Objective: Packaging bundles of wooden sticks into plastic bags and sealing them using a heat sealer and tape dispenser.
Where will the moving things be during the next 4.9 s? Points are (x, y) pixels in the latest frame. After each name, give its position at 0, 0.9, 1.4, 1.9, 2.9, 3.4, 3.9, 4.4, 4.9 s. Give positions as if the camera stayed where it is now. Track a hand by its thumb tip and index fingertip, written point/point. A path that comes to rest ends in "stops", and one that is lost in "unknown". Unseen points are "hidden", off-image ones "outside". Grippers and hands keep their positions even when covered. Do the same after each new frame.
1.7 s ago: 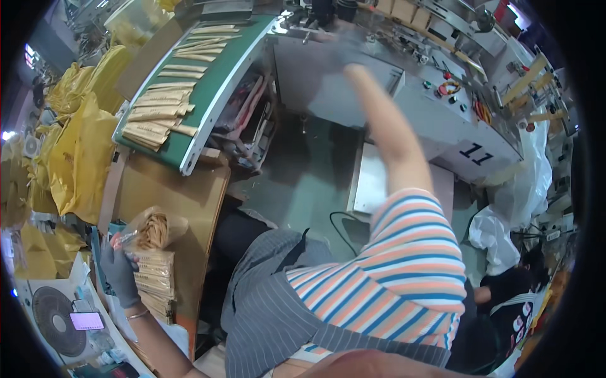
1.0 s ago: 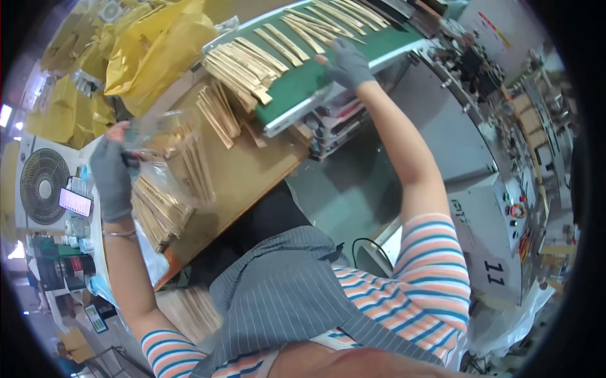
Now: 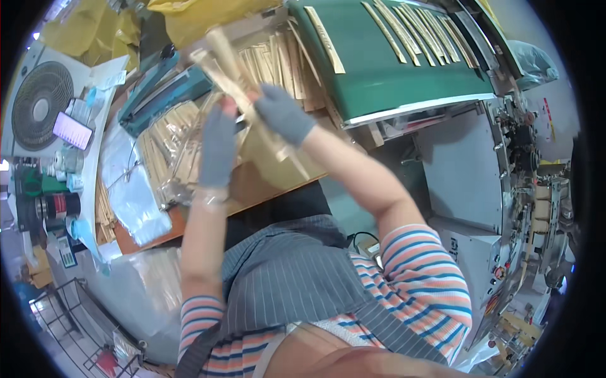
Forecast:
handful of paper-wrapped sticks: (241, 94) (217, 92) (236, 141) (215, 96) (238, 108) (256, 118) (414, 169) (291, 196) (289, 118)
few loose sticks with paper sleeve: hidden hidden hidden (291, 85) (232, 45) (338, 30) (478, 131) (523, 195) hidden
left hand: (223, 112)/(227, 103) (228, 95)/(237, 100) (199, 102)/(215, 108) (220, 104)/(232, 105) (223, 107)/(232, 109) (267, 114)/(270, 121) (407, 167)/(411, 178) (278, 135)/(282, 148) (304, 141)/(298, 116)
right hand: (256, 91)/(259, 93) (286, 81)/(291, 86) (268, 171)/(277, 166) (280, 113)/(280, 117) (227, 74)/(238, 81) (320, 54)/(318, 65) (443, 149)/(434, 139) (516, 211)/(517, 211) (310, 156)/(301, 155)

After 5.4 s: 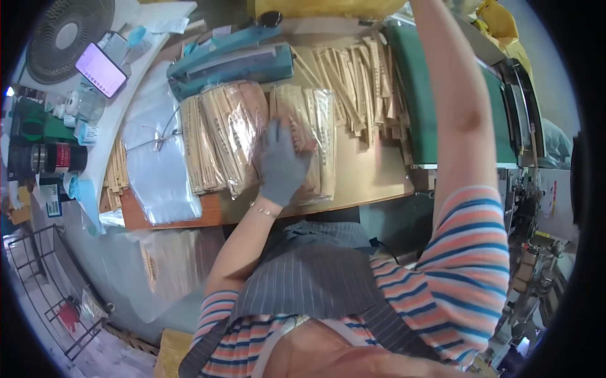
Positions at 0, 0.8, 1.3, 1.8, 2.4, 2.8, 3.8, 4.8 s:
clear bag of paper-wrapped sticks: (305, 142) (310, 162) stops
bundle of paper-wrapped sticks: (358, 87) (357, 109) (400, 129) (310, 246) (266, 246) (262, 247) (300, 255) (279, 207)
left hand: (311, 140)/(288, 121) (358, 64)/(353, 71) (374, 163)/(379, 124) (304, 223)/(298, 194) (128, 160)/(123, 164) (239, 258)/(225, 232) (205, 193)/(216, 195) (242, 151)/(231, 147)
right hand: outside (362, 63)/(348, 75) (395, 152)/(422, 100) (309, 190)/(294, 195) (260, 184)/(260, 189) (244, 197)/(231, 189) (290, 194)/(273, 182) (308, 164)/(316, 138)

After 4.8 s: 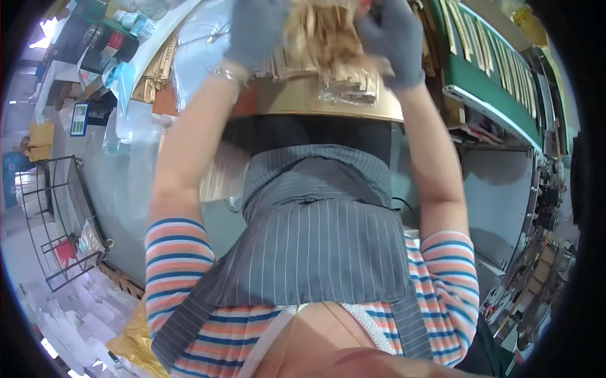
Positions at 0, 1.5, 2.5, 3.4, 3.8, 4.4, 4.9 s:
clear bag of paper-wrapped sticks: (350, 87) (350, 87) (350, 87) (350, 87) (350, 87) (350, 87) (366, 48)
bundle of paper-wrapped sticks: (327, 38) (297, 17) (297, 34) (271, 125) (150, 173) hidden hidden
large translucent bag of stick packs: (223, 175) (223, 175) (223, 175) (223, 175) (169, 176) (172, 153) (167, 150)
left hand: outside/(294, 0) (306, 3)/outside (294, 11)/(278, 18) (259, 134)/(249, 124) (166, 209)/(163, 207) (179, 171)/(173, 159) (351, 64)/(350, 44)
right hand: (353, 14)/(360, 5) outside outside (282, 114)/(272, 99) (158, 162)/(133, 160) (225, 111)/(203, 86) (391, 48)/(386, 38)

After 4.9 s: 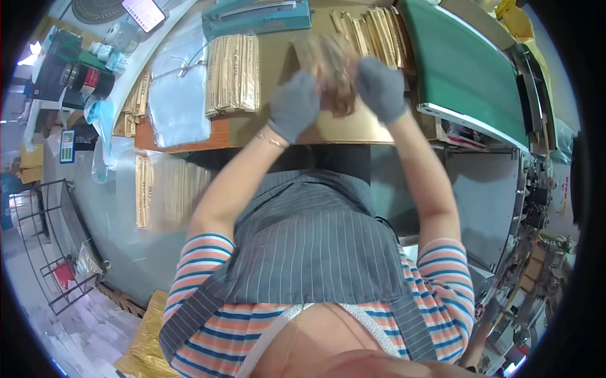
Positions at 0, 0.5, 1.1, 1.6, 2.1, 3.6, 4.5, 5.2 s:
clear bag of paper-wrapped sticks: (329, 71) (322, 60) (267, 69) (264, 62) stops
bundle of paper-wrapped sticks: (376, 38) (376, 38) (376, 38) (376, 38) (376, 38) (301, 156) (297, 157) (343, 143)
teal heat sealer: (256, 17) (256, 17) (256, 17) (250, 18) (252, 15) (271, 10) stops
left hand: (315, 89)/(313, 68) (276, 18)/(275, 26) (266, 54)/(266, 49) (255, 37)/(258, 40) (252, 33)/(254, 36) (291, 128)/(301, 116) (237, 82)/(231, 74) (315, 126)/(308, 122)
right hand: (355, 69)/(349, 59) (370, 24)/(368, 27) outside outside outside (295, 96)/(281, 95) (290, 97)/(272, 93) (355, 124)/(362, 122)

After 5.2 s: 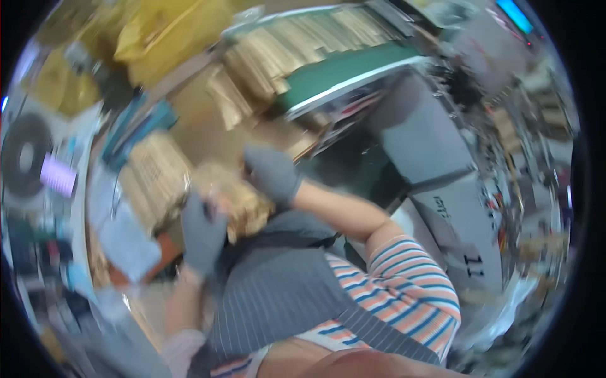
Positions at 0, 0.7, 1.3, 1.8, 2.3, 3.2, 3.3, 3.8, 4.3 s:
bundle of paper-wrapped sticks: (235, 201) (172, 149) (149, 173) (147, 166) (157, 171) stops
bundle of paper-wrapped sticks: (230, 94) (230, 94) (230, 94) (230, 94) (230, 94) (230, 94) (230, 94) (218, 94) (209, 117)
teal heat sealer: (137, 128) (137, 128) (112, 142) (125, 137) stops
small clear plastic bag: hidden hidden hidden hidden hidden (193, 180) (179, 166) (163, 142) (163, 142)
left hand: (213, 201)/(207, 202) (149, 111)/(157, 101) (138, 156)/(145, 156) (137, 154)/(141, 158) (125, 227)/(125, 229) (156, 187)/(166, 174) (143, 180)/(145, 160) (200, 104)/(193, 110) (199, 102)/(200, 115)
right hand: (241, 177)/(245, 171) (183, 101)/(195, 79) (107, 97)/(112, 91) (147, 101)/(152, 98) (224, 164)/(221, 151) (209, 144)/(213, 132) (233, 95)/(235, 78) (232, 71)/(248, 57) (202, 106)/(212, 112)

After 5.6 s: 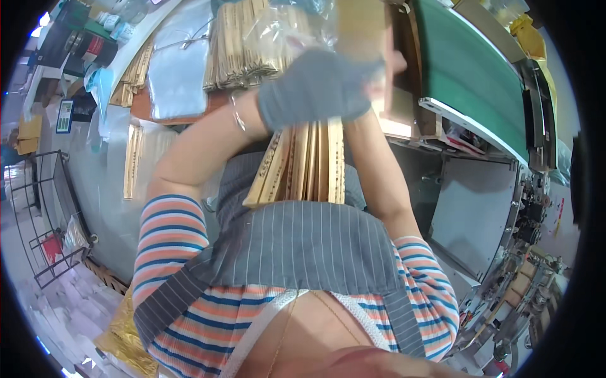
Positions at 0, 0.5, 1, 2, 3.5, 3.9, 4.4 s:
bundle of paper-wrapped sticks: (303, 161) (314, 139) (378, 20) (298, 46) (280, 27) (280, 27) hidden
large translucent bag of stick packs: (142, 161) (142, 161) (142, 161) (142, 161) (157, 175) (151, 264) (188, 284)
small clear plastic bag: (282, 38) (309, 119) (373, 20) (301, 49) (280, 27) (280, 27) hidden
left hand: (309, 47)/(320, 34) (324, 156)/(314, 156) outside (305, 26)/(299, 27) (150, 223)/(157, 228) (175, 321)/(184, 320) (166, 248)/(154, 262)
right hand: (318, 68)/(311, 39) (338, 146)/(339, 141) (423, 8)/(422, 8) outside (147, 114)/(147, 104) (103, 195)/(104, 199) (142, 232)/(143, 233)

